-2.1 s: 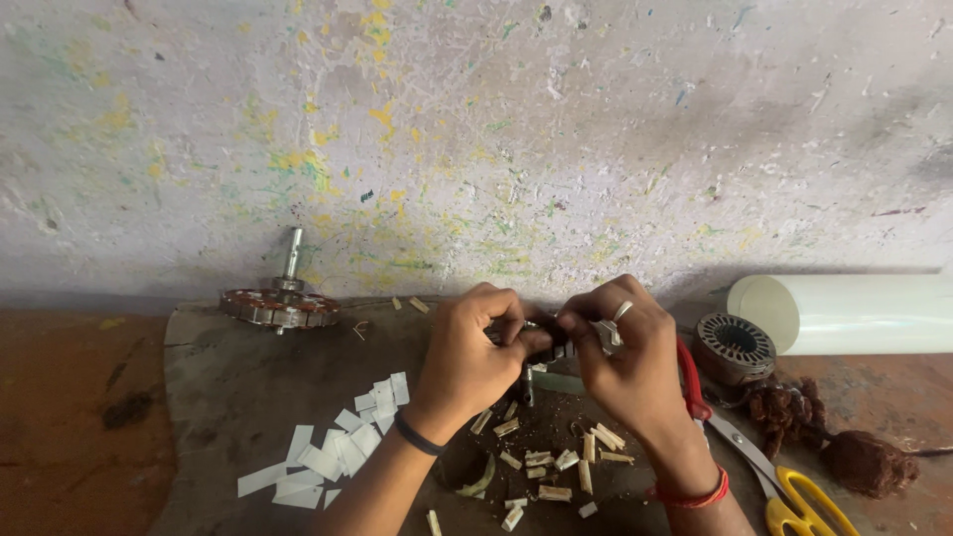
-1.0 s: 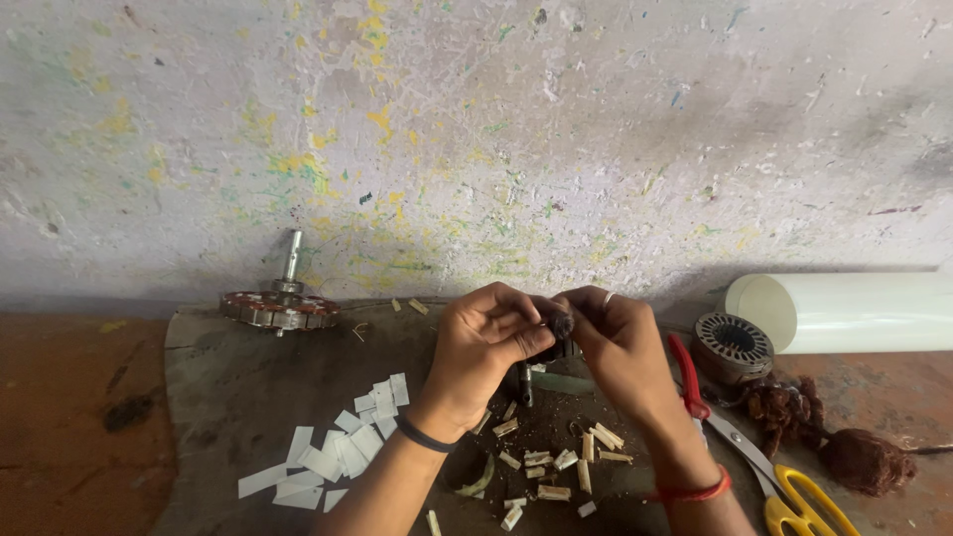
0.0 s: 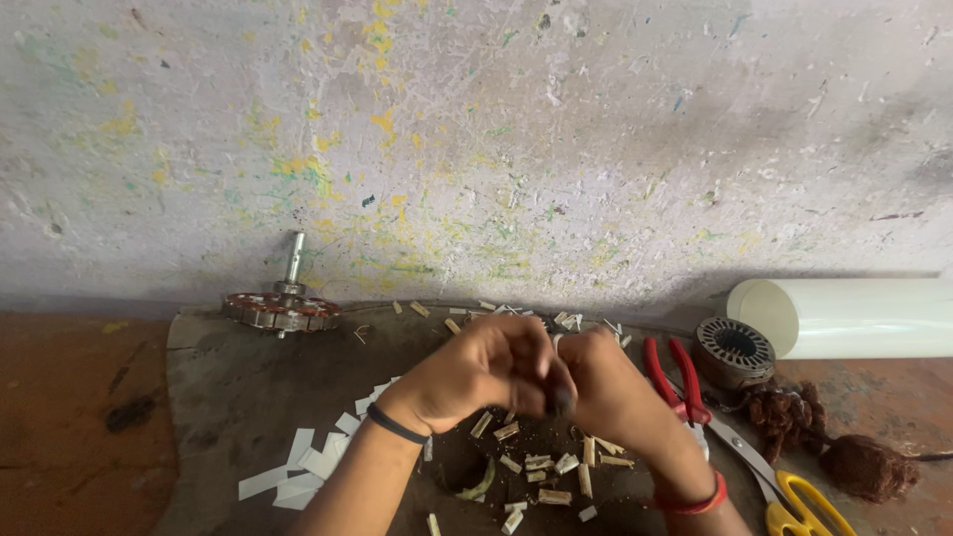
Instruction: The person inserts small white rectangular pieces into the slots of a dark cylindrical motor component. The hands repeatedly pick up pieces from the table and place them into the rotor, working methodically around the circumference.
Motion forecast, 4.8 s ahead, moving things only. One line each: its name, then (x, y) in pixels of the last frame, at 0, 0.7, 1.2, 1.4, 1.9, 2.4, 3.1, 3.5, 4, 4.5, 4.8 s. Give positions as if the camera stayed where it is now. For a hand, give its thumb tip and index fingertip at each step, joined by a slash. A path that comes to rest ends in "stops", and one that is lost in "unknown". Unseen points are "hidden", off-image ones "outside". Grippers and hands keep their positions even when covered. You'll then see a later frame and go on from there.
small ball of dark copper wire on a stick: (558, 399) (510, 312) (484, 328) (499, 363) (451, 467) (477, 433) (495, 297) (481, 272) (475, 269) (507, 306) (509, 302)
left hand: (548, 404)/(536, 376) (502, 325)/(481, 302) (466, 334)/(459, 308) (471, 362)/(479, 335) (426, 439)/(468, 405) (446, 410)/(491, 372) (480, 305)/(476, 283) (469, 290)/(459, 269) (471, 287)/(448, 272) (493, 314)/(478, 292) (493, 311)/(481, 288)
right hand: (535, 391)/(547, 380) (559, 325)/(555, 325) (516, 373)/(506, 353) (539, 333)/(534, 319) (525, 360)/(525, 341) (563, 315)/(556, 317) (546, 334)/(537, 340) (593, 350)/(592, 369) (636, 326)/(599, 326) (525, 405)/(545, 417) (533, 333)/(531, 326)

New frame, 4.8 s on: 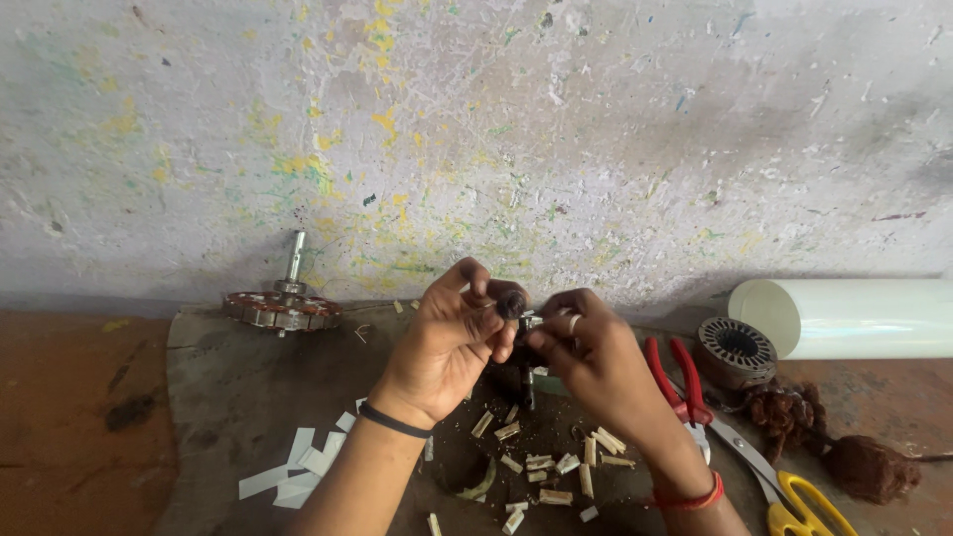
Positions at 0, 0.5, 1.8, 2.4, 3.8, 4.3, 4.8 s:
small ball of dark copper wire on a stick: (509, 304) (507, 293) (504, 284) (502, 283) (500, 280) (489, 272) (484, 266)
left hand: (493, 312)/(481, 290) (494, 303)/(479, 288) (492, 296)/(478, 284) (489, 295)/(473, 281) (489, 290)/(471, 280) (480, 283)/(460, 275) (478, 280)/(455, 273)
right hand: (532, 335)/(530, 328) (555, 366)/(560, 389) (513, 416)/(528, 439) (599, 331)/(602, 367) (589, 419)/(585, 419) (534, 376)/(527, 366) (615, 288)/(602, 293)

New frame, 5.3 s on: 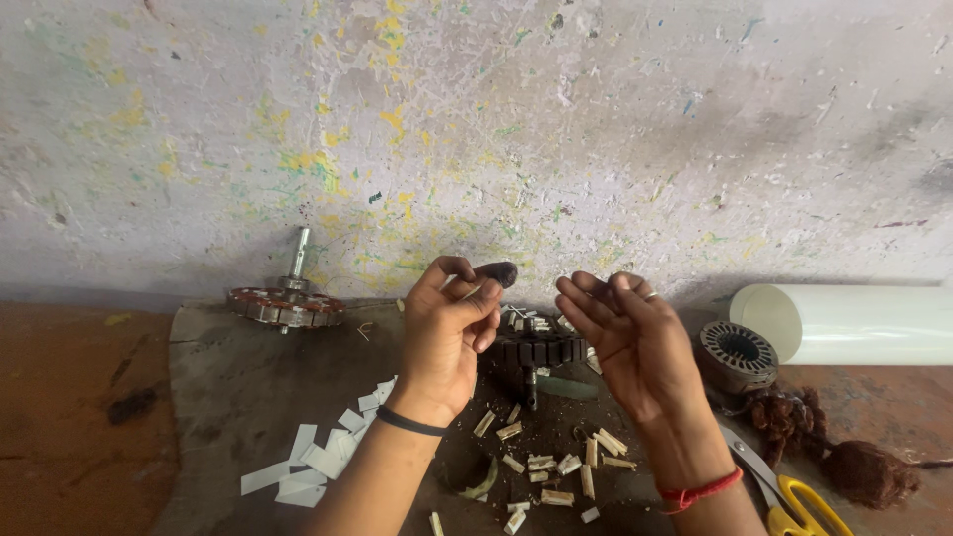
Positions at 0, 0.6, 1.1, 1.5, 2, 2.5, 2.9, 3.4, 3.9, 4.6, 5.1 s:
small ball of dark copper wire on a stick: (502, 274) (507, 277) (507, 275) (485, 269) (543, 295) (548, 298) (538, 295) (574, 328) (548, 313) (572, 339) (573, 338)
left hand: (492, 284)/(469, 276) (499, 288)/(474, 279) (503, 287)/(477, 282) (487, 283)/(467, 267) (538, 309)/(540, 281) (542, 313)/(542, 276) (540, 308)/(534, 281) (565, 341)/(567, 312) (546, 326)/(545, 302) (563, 356)/(567, 324) (560, 351)/(565, 320)
right hand: (626, 277)/(613, 278) (643, 296)/(644, 310) (720, 264)/(699, 289) (786, 281)/(774, 285) (542, 323)/(544, 294) (564, 311)/(547, 307) (545, 327)/(536, 327) (592, 307)/(594, 304) (569, 339)/(565, 331) (585, 315)/(574, 304) (590, 317)/(579, 310)

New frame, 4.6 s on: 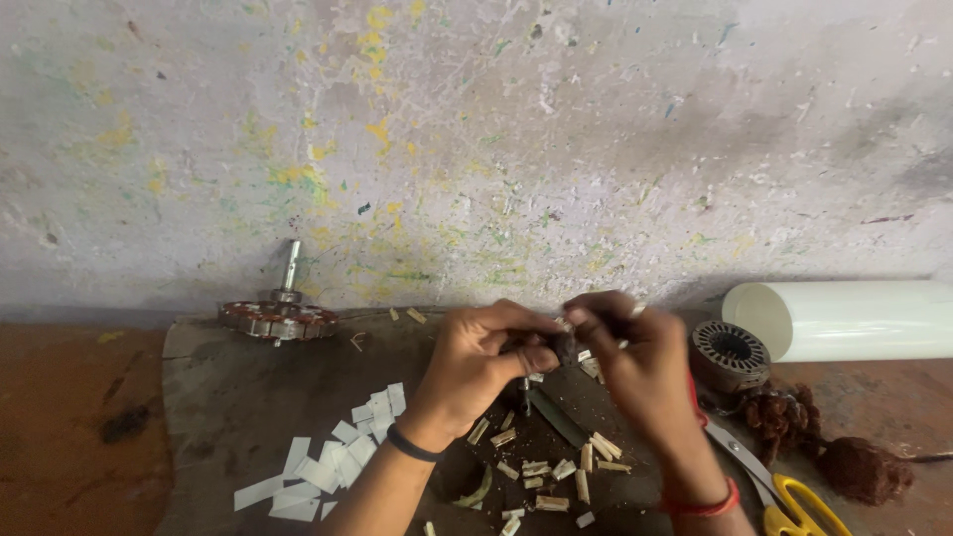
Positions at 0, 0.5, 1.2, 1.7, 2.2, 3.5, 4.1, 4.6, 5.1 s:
small ball of dark copper wire on a stick: (561, 344) (562, 343) (550, 328) (555, 343) (537, 329) (539, 320) (506, 292) (502, 296) (499, 304)
left hand: (553, 361)/(556, 329) (550, 356)/(553, 325) (542, 340)/(543, 311) (546, 353)/(547, 326) (529, 341)/(536, 317) (532, 331)/(533, 309) (498, 309)/(498, 282) (490, 313)/(498, 274) (489, 323)/(499, 290)
right hand: (574, 319)/(563, 309) (579, 322)/(568, 315) (559, 342)/(548, 335) (571, 322)/(568, 318) (554, 356)/(551, 344) (555, 354)/(549, 348) (525, 362)/(517, 340) (542, 338)/(540, 319) (531, 336)/(535, 315)

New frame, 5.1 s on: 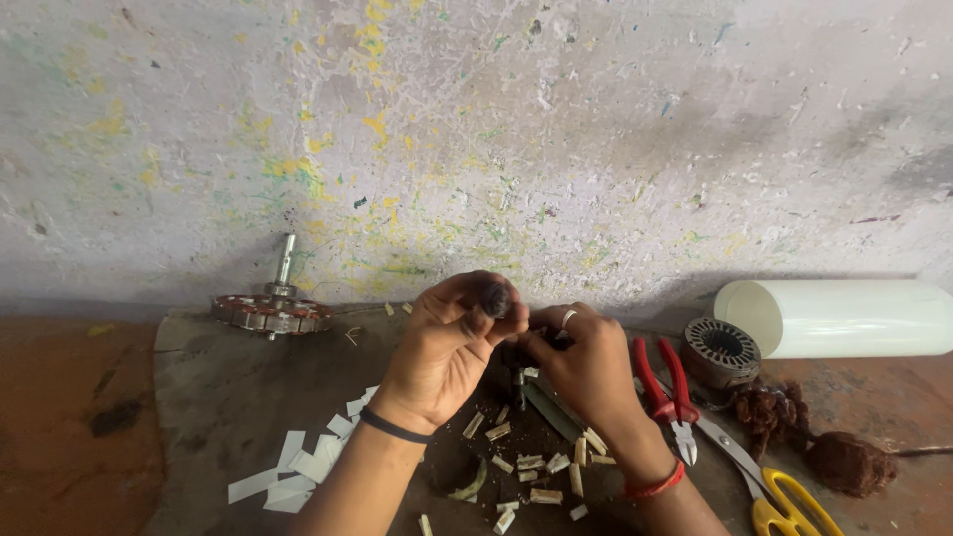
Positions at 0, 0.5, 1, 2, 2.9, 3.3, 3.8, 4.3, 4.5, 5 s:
small ball of dark copper wire on a stick: (496, 299) (488, 279) (487, 275) (475, 275) (406, 277) (404, 273) (428, 279) stops
left hand: (486, 318)/(496, 286) (480, 298)/(489, 272) (482, 288)/(485, 265) (477, 287)/(473, 262) (413, 282)/(403, 272) (412, 278)/(402, 267) (435, 286)/(428, 273) stops
right hand: (526, 333)/(530, 312) (555, 319)/(554, 317) (528, 392)/(526, 388) (526, 477)/(511, 457) (534, 379)/(525, 367) (562, 336)/(562, 321) (541, 385)/(538, 389) (587, 306)/(583, 301) (576, 365)/(571, 370) (575, 324)/(569, 333)

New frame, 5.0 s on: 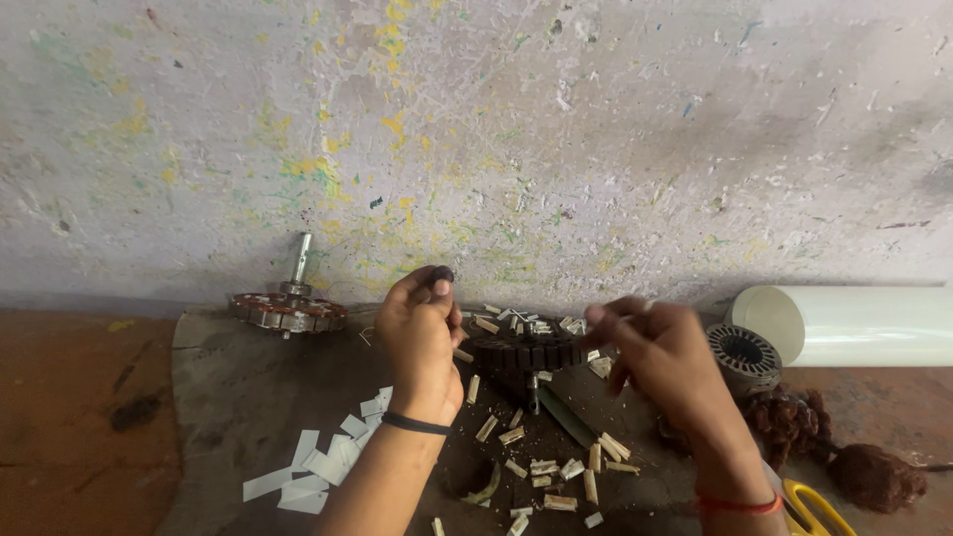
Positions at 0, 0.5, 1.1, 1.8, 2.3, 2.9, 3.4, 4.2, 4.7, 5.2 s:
small ball of dark copper wire on a stick: (442, 277) (498, 297) (506, 303) (506, 301) (487, 291) (487, 294) (489, 293) (486, 290) (479, 286) (473, 283)
left hand: (450, 284)/(444, 271) (503, 306)/(500, 295) (513, 311)/(510, 301) (508, 307)/(507, 297) (491, 298)/(488, 285) (492, 303)/(489, 287) (495, 302)/(491, 288) (491, 302)/(488, 285) (484, 296)/(481, 281) (478, 292)/(473, 277)
right hand: (591, 324)/(584, 334) (564, 352)/(575, 356) (574, 420)/(559, 412) (614, 326)/(607, 334) (642, 319)/(637, 328) (588, 326)/(602, 292) (582, 373)/(592, 362) (548, 378)/(551, 395) (612, 311)/(603, 320) (601, 364)/(586, 380)

